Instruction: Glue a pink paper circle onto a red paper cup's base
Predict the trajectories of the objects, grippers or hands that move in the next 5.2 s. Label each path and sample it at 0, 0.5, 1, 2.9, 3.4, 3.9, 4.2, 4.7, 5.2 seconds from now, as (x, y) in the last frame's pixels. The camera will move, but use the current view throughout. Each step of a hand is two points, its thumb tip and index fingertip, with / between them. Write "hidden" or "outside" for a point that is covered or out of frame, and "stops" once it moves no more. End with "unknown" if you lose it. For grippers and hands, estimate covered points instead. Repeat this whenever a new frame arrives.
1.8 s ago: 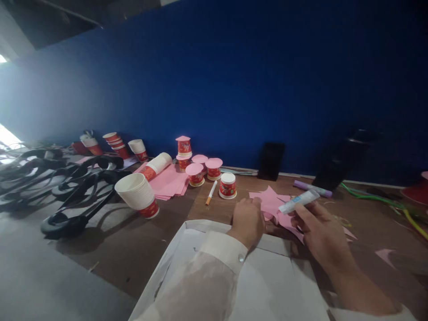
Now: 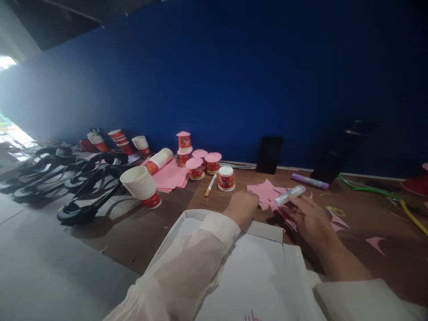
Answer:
white and blue glue pen: (290, 194) (281, 195) (271, 193) hidden hidden (285, 194) (284, 193) (273, 199) (267, 197)
pink paper circle: (263, 203) (263, 203) (263, 203) (263, 203) (253, 204) (256, 203) (257, 202) (252, 201) (251, 198)
left hand: (252, 206)/(253, 205) (249, 206)/(252, 201) (263, 190)/(261, 181) (234, 199)/(232, 198) (244, 208)/(248, 210) unknown
right hand: (285, 193)/(284, 197) (274, 196)/(273, 196) (272, 201)/(268, 189) unknown

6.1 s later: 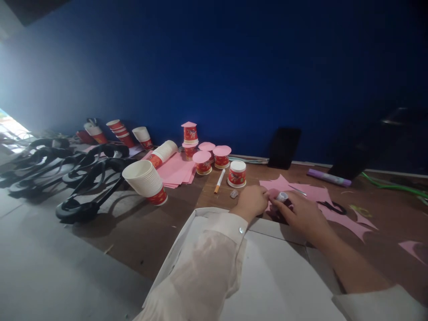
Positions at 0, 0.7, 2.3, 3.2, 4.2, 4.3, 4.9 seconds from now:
white and blue glue pen: (283, 197) (312, 197) (314, 198) (365, 207) (337, 198) (337, 199) (333, 200)
pink paper circle: (272, 198) (272, 201) (271, 203) (293, 209) stops
left hand: (267, 193)/(267, 200) (268, 194)/(267, 200) (269, 193)/(267, 201) (242, 196)/(240, 193) (275, 199)/(278, 195) (276, 200)/(278, 196) (281, 201)/(282, 198)
right hand: (272, 198)/(277, 205) (306, 191)/(303, 194) (320, 183)/(312, 193) (307, 190)/(302, 197) (296, 192)/(292, 192) stops

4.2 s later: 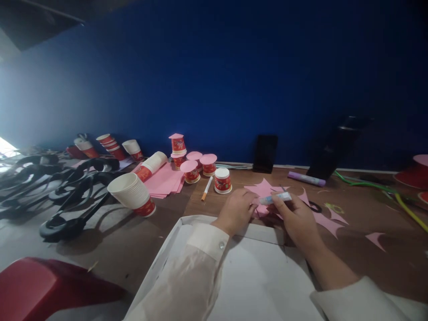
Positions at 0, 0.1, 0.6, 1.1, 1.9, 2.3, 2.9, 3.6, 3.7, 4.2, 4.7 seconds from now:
white and blue glue pen: (276, 198) (276, 199) (273, 200) (271, 200) (286, 191) (266, 181) stops
pink paper circle: (261, 210) (261, 210) (261, 210) (261, 210) (261, 210) (261, 210) (250, 208) (248, 205) (248, 195) stops
left hand: (256, 202)/(259, 199) (257, 203)/(260, 199) (261, 204)/(262, 201) (262, 202)/(263, 202) (244, 202)/(242, 203) (243, 201)/(242, 203) (241, 202)/(244, 200) (241, 200)/(244, 198) (240, 191)/(243, 185) (257, 187)/(250, 195) (256, 191)/(252, 198)
right hand: (272, 195)/(271, 194) (272, 194)/(271, 194) (271, 194)/(271, 194) (269, 196)/(268, 197) (283, 198)/(281, 193) (269, 207)/(271, 202) (263, 206)/(270, 199) (261, 203)/(264, 196) (265, 197)/(265, 190) (267, 197)/(267, 193) (266, 197)/(268, 206)

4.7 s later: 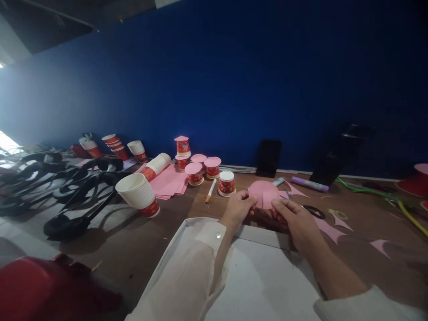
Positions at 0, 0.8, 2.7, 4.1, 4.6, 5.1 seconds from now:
left hand: (261, 194)/(256, 201) (263, 197)/(256, 201) (268, 209)/(259, 196) (259, 202)/(258, 184) (263, 206)/(260, 197) (268, 201)/(262, 198)
right hand: (271, 201)/(273, 210) (268, 200)/(271, 211) (272, 196)/(265, 203) (256, 210)/(259, 204) (260, 204)/(264, 218) (261, 205)/(266, 220)

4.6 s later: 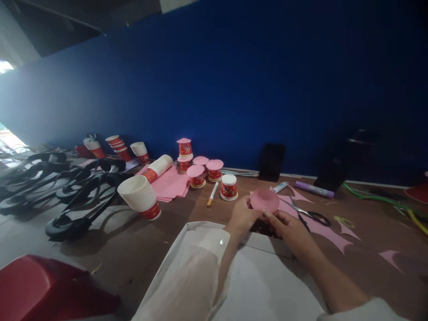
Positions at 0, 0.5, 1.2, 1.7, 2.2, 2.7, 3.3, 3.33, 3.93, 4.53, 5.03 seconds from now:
white and blue glue pen: (280, 187) (280, 187) (280, 187) (280, 187) (280, 187) (280, 187) (280, 187) (280, 187) (275, 187) (279, 188) (287, 199)
pink paper circle: (265, 201) (262, 202) (267, 205) (266, 204) (266, 201) (264, 199) (257, 199) (258, 201) (261, 209) (262, 212) (262, 214)
left hand: (266, 212)/(263, 202) (271, 207)/(265, 203) (275, 204)/(266, 207) (274, 209)/(269, 208) (271, 206)/(267, 205) (269, 205)/(264, 206) (256, 207)/(252, 199) (256, 209)/(251, 199) (258, 215)/(251, 199) (259, 216)/(255, 202) (258, 208)/(257, 199)
right hand: (263, 210)/(267, 224) (264, 210)/(269, 226) (264, 214)/(264, 219) (265, 214)/(263, 217) (265, 212)/(265, 214) (260, 213)/(261, 214) (318, 200)/(315, 199) (325, 199)/(322, 198) (274, 181)/(281, 182) (277, 189)/(276, 191) (284, 202)/(279, 202)

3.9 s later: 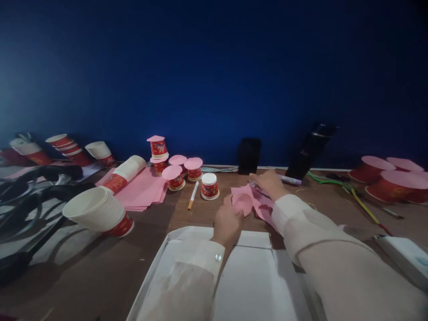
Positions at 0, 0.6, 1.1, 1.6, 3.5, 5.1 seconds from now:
white and blue glue pen: (253, 181) (257, 184) (264, 195) (263, 203) (273, 197) (287, 194)
red paper cup with white base: (209, 186) (209, 186) (209, 186) (209, 186) (210, 186) (247, 212)
left hand: (239, 211)/(232, 196) (240, 213)/(236, 198) (239, 206)/(237, 196) (238, 201)/(237, 191) (218, 189)/(195, 176) (256, 225)/(243, 190)
right hand: (252, 175)/(258, 176) (255, 185)/(254, 186) (262, 198)/(258, 196) (261, 201)/(259, 204) (275, 195)/(272, 201) (289, 189)/(282, 192)

